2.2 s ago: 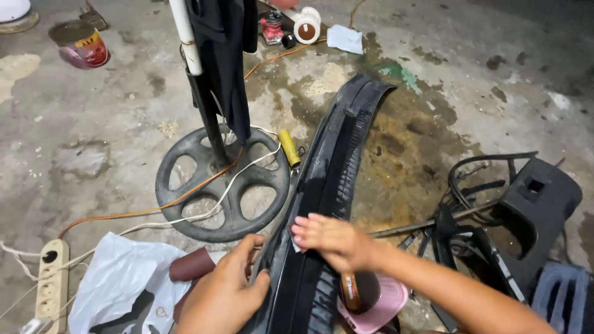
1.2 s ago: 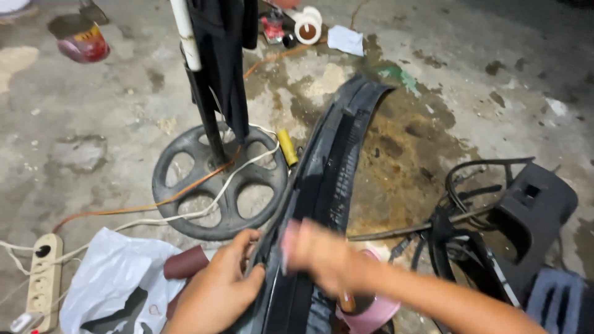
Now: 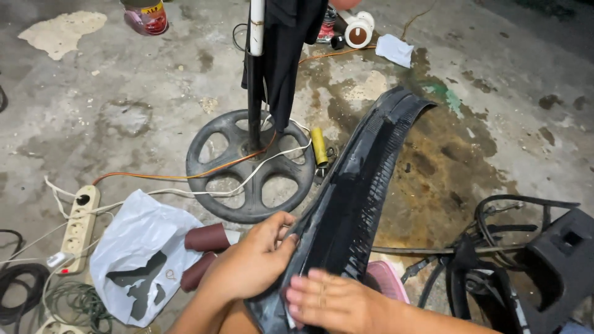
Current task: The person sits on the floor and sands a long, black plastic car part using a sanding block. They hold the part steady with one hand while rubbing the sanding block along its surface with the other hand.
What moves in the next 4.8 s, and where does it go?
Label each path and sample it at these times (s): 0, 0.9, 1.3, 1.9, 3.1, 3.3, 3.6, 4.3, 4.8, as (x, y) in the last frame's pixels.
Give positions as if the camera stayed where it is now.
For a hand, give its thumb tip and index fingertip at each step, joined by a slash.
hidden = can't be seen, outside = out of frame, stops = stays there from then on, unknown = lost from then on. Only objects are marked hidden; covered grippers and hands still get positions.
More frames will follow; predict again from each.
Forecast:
long black plastic car cowl panel: (351, 202) (341, 215) (344, 214) (349, 212) (353, 209) (358, 207) (358, 210) (352, 202) (352, 203)
folded reddish-brown sandpaper piece: (296, 306) (365, 263) (364, 260) (361, 267) (366, 299) (384, 300) (432, 255) (311, 302) (306, 311)
left hand: (294, 236)/(296, 231) (287, 237)/(291, 235) (289, 238)/(294, 236) (291, 241)/(294, 233) (294, 260)/(297, 231) (307, 268)/(306, 219) (324, 283)/(300, 223) (305, 235)/(313, 217) (304, 233)/(313, 214)
right hand: (313, 320)/(291, 312) (382, 254)/(360, 247) (378, 249)/(359, 239) (355, 266)/(348, 258) (367, 304)/(363, 301) (387, 296)/(386, 295) (436, 252)/(437, 258) outside/(303, 317) (322, 329)/(301, 327)

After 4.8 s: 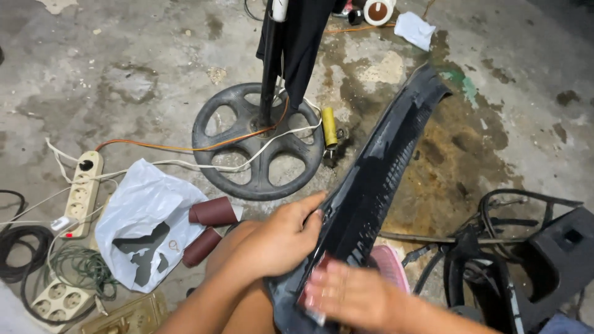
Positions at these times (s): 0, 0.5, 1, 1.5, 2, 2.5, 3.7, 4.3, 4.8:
folded reddish-brown sandpaper piece: (316, 289) (316, 284) (315, 280) (318, 283) (332, 256) (344, 226) (314, 292) (340, 252) (346, 253)
right hand: (332, 308)/(310, 305) (324, 308)/(307, 302) (327, 305)/(304, 297) (331, 311)/(308, 301) (341, 275)/(323, 260) (356, 247)/(337, 234) (328, 320)/(307, 311) (353, 270)/(333, 261) (359, 281)/(339, 264)

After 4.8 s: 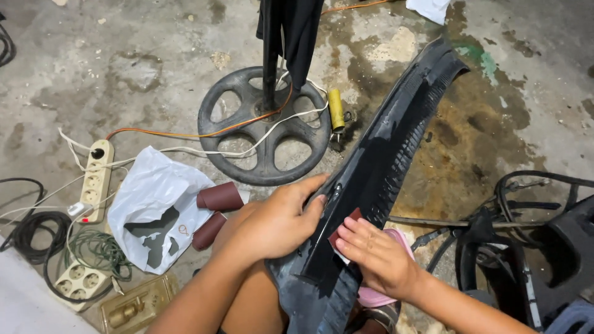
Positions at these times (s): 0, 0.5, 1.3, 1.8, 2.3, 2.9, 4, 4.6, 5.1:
folded reddish-brown sandpaper piece: (346, 234) (340, 238) (339, 225) (324, 256) (330, 237) (320, 255) (354, 196) (341, 226) (354, 200)
right hand: (359, 261)/(339, 244) (349, 252)/(332, 248) (360, 245)/(332, 231) (327, 277)/(314, 272) (341, 270)/(321, 249) (336, 292)/(313, 279) (371, 213)/(348, 197) (360, 254)/(335, 232) (366, 222)/(347, 201)

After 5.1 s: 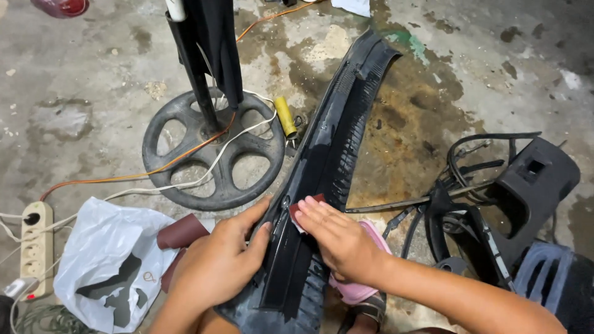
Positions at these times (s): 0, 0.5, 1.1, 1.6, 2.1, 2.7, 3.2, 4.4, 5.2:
folded reddish-brown sandpaper piece: (305, 212) (294, 225) (304, 186) (309, 166) (306, 173) (310, 149) (309, 150) (297, 181) (296, 203)
left hand: (268, 228)/(270, 199) (266, 228)/(267, 199) (268, 229)/(269, 200) (266, 231)/(269, 197) (266, 238)/(270, 199) (262, 238)/(267, 199) (262, 235)/(270, 199) (264, 233)/(267, 198) (261, 222)/(264, 195)
right hand: (321, 231)/(299, 215) (299, 242)/(288, 224) (325, 210)/(304, 185) (327, 190)/(308, 164) (323, 192)/(304, 173) (328, 173)/(307, 147) (326, 171)/(308, 146) (329, 209)/(297, 180) (325, 224)/(295, 205)

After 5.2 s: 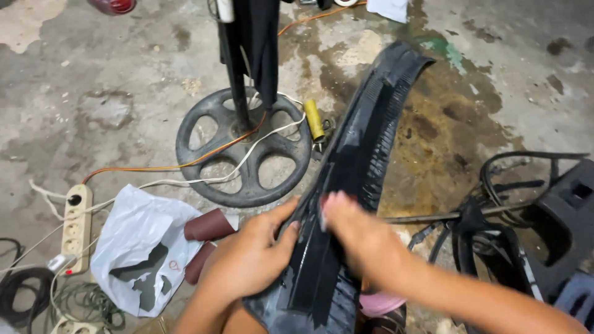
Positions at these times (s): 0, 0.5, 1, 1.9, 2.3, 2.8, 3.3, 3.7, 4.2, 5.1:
folded reddish-brown sandpaper piece: (329, 209) (364, 261) (354, 281) (312, 273) (330, 227) (307, 292) (317, 251) (311, 271) (351, 157) (355, 158)
left hand: (297, 226)/(298, 198) (295, 224)/(300, 198) (296, 228)/(302, 197) (300, 228)/(304, 197) (305, 229)/(308, 198) (308, 227)/(313, 199) (302, 228)/(305, 198) (302, 225)/(305, 200) (306, 241)/(306, 203) (301, 244)/(306, 203)
right hand: (356, 233)/(328, 210) (373, 245)/(331, 217) (365, 273)/(320, 252) (309, 278)/(341, 276) (329, 229)/(355, 235) (302, 297)/(335, 291) (310, 250)/(340, 249) (305, 277)/(337, 268) (344, 157)/(356, 170) (352, 158)/(366, 179)

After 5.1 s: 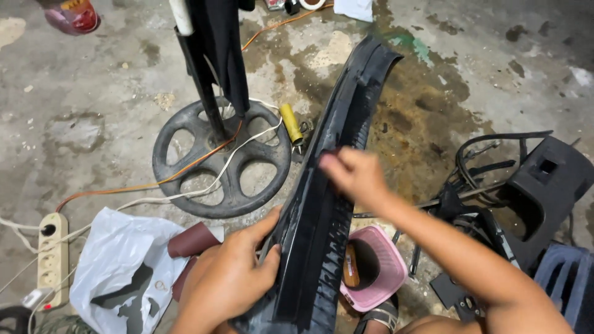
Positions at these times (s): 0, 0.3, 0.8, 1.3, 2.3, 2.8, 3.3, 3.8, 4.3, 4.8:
folded reddish-brown sandpaper piece: (327, 159) (324, 159) (325, 164) (301, 250) (314, 217) (297, 289) (294, 314) (303, 268) (313, 211) (285, 300)
left hand: (277, 249)/(281, 208) (277, 249)/(281, 208) (278, 247)/(285, 207) (279, 238)/(282, 207) (288, 234)/(294, 207) (288, 234)/(292, 203) (286, 232)/(291, 204) (288, 236)/(289, 205) (285, 236)/(288, 207) (281, 232)/(284, 204)
right hand: (324, 158)/(339, 178) (319, 158)/(327, 177) (319, 169)/(340, 181) (293, 257)/(327, 251) (306, 224)/(339, 231) (289, 300)/(324, 279) (281, 323)/(322, 303) (293, 273)/(313, 262) (304, 217)/(329, 219) (275, 309)/(315, 292)

